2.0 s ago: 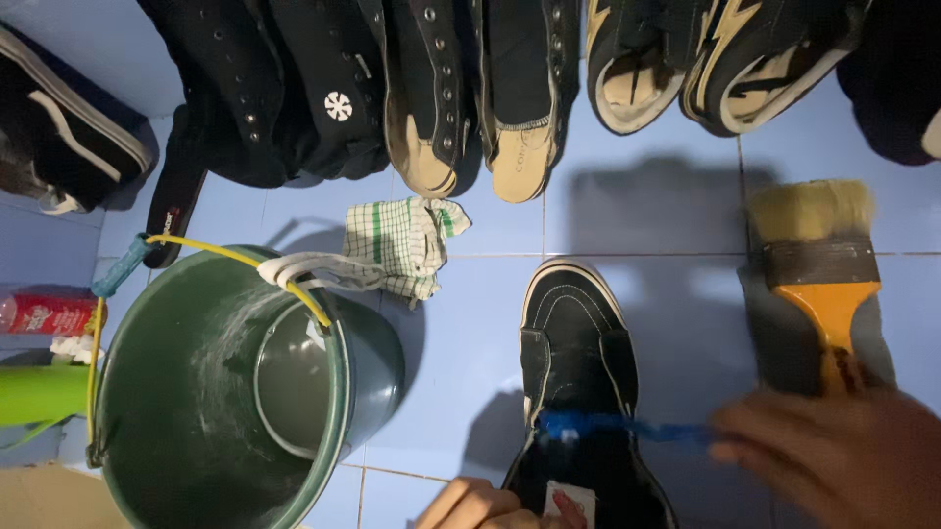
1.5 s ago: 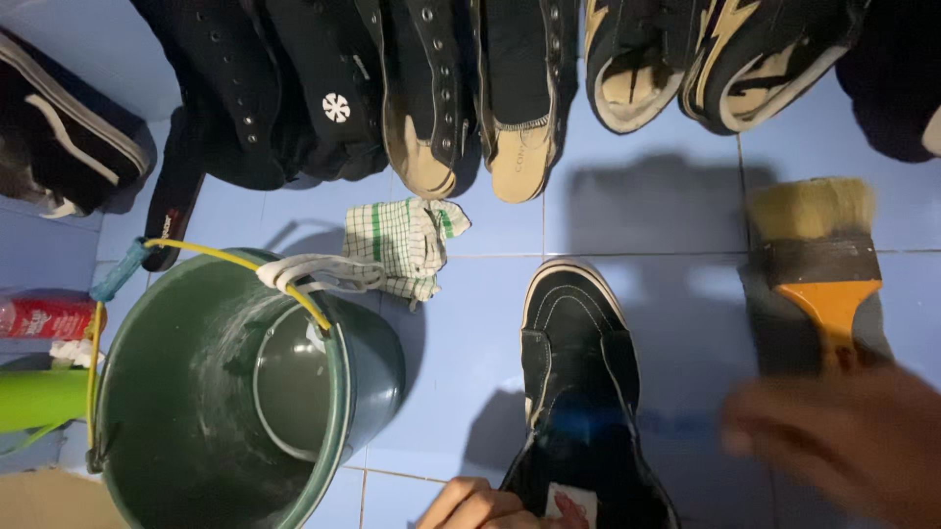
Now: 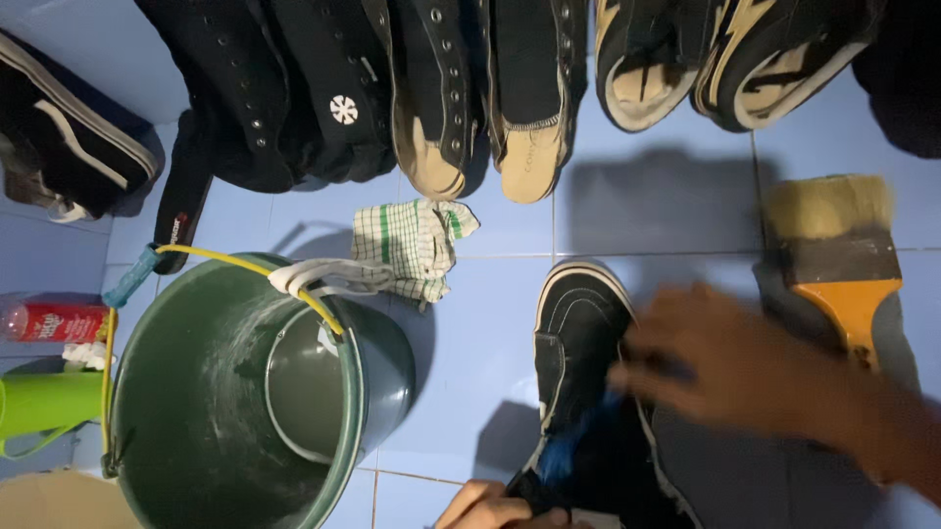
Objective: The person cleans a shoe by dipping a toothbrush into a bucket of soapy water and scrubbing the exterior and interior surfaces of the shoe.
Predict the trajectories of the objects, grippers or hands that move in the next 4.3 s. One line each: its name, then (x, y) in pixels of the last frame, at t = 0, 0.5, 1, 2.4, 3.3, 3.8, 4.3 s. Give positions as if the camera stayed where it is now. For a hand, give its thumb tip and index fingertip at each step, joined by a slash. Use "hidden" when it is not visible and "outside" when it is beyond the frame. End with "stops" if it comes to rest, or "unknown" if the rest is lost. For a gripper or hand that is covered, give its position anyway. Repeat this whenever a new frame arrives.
blue toothbrush: (606, 407) (613, 419) (625, 413) (620, 407) (610, 378) (623, 417) (650, 410)
left hand: (558, 517)/(575, 518) (528, 517)/outside unknown
right hand: (617, 388)/(648, 380) (624, 389)/(649, 375) (635, 385)/(665, 383) (634, 380)/(660, 380) (623, 373)/(653, 368) (638, 389)/(667, 393) (674, 409)/(736, 388)

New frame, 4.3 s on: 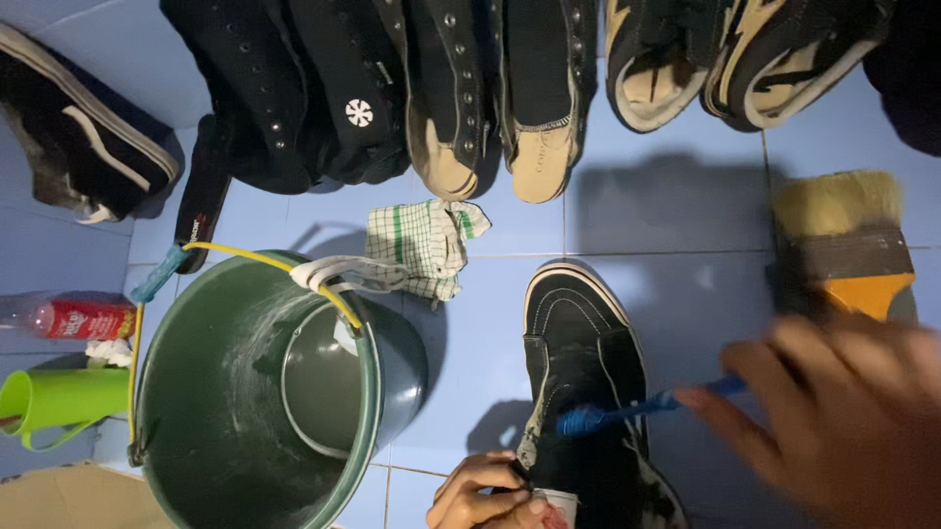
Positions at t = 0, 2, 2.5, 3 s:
blue toothbrush: (659, 403) hidden hidden (617, 486)
black high-top sneaker with white stitching: (588, 411) (557, 420) (557, 411) (566, 422)
left hand: (544, 499)/(540, 505) (550, 506)/(558, 516) (541, 506)/(556, 512) (555, 518)/(557, 523)

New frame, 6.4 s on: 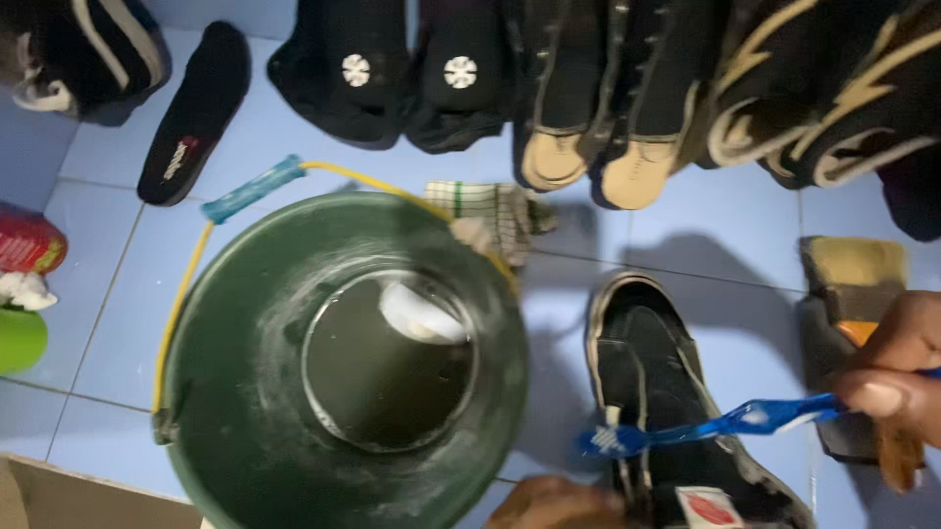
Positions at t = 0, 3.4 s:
blue toothbrush: (765, 417) (737, 363)
black high-top sneaker with white stitching: (669, 419) (701, 423)
left hand: outside/(650, 523) (716, 505)/(701, 521)
right hand: (845, 391)/(871, 404) (769, 357)/(763, 349)

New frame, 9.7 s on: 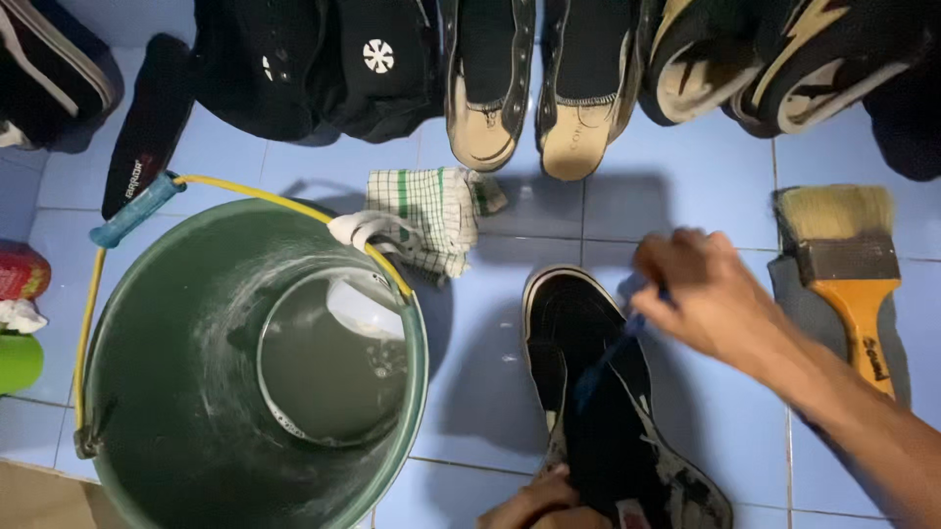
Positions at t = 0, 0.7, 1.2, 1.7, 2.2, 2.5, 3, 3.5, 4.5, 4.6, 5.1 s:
blue toothbrush: (626, 335) (711, 337) (623, 385) (607, 409) (622, 404) (627, 391) (607, 371) (627, 333) (599, 386) (607, 345) (676, 293)
black high-top sneaker with white stitching: hidden (628, 430) (599, 415) (604, 421) (615, 429) (612, 432) (613, 440) (616, 449) (613, 431) (621, 435) (634, 446)
right hand: (642, 297)/(647, 296) (723, 305)/(731, 332) (631, 342)/(629, 332) (625, 353)/(622, 335) (636, 351)/(640, 329) (642, 347)/(645, 316) (621, 328)/(620, 302) (640, 308)/(649, 289) (612, 342)/(616, 327) (621, 327)/(623, 307) (688, 423)/(666, 365)

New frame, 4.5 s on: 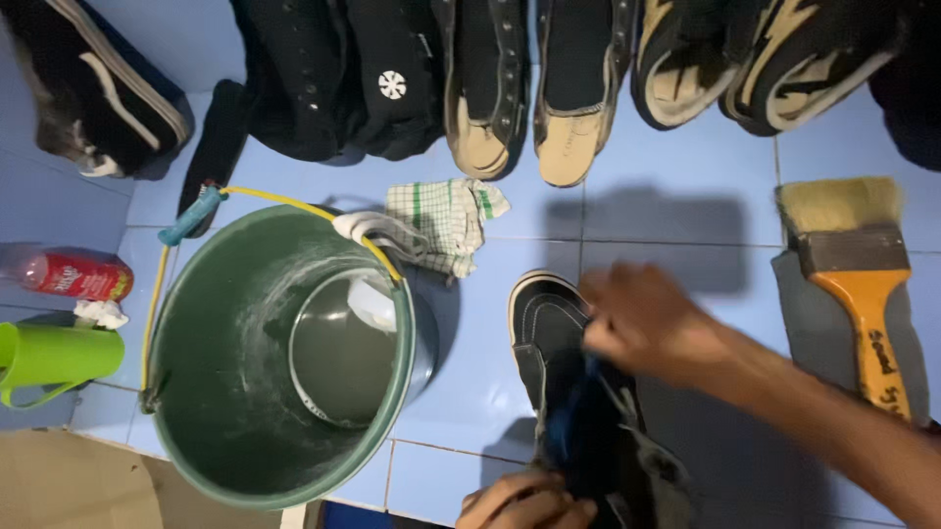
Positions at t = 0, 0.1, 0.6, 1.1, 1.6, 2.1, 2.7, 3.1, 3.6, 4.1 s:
blue toothbrush: (588, 379) (597, 341) (649, 285) (656, 343) (762, 292) (751, 281) (664, 378) (613, 368) (616, 375) (625, 370)
black high-top sneaker with white stitching: (588, 414) (593, 417) (585, 415) (594, 434) (603, 442) (609, 446) (601, 421) (590, 416) (577, 421) (568, 421)
left hand: (568, 510)/(599, 518) (578, 513)/(590, 517) (552, 493)/(560, 474) (593, 481)/(539, 384) (533, 471)/(572, 413) (583, 388)/(560, 398) (527, 477)/(559, 449) (534, 488)/(551, 469) (528, 476)/(540, 472) (510, 499)/(533, 479)
right hand: (600, 338)/(603, 323) (609, 323)/(611, 304) (660, 408)/(643, 354) (623, 375)/(649, 388) (670, 320)/(689, 325) (655, 341)/(653, 360) (689, 357)/(663, 404) (631, 348)/(642, 351) (643, 360)/(657, 368) (652, 349)/(668, 361)

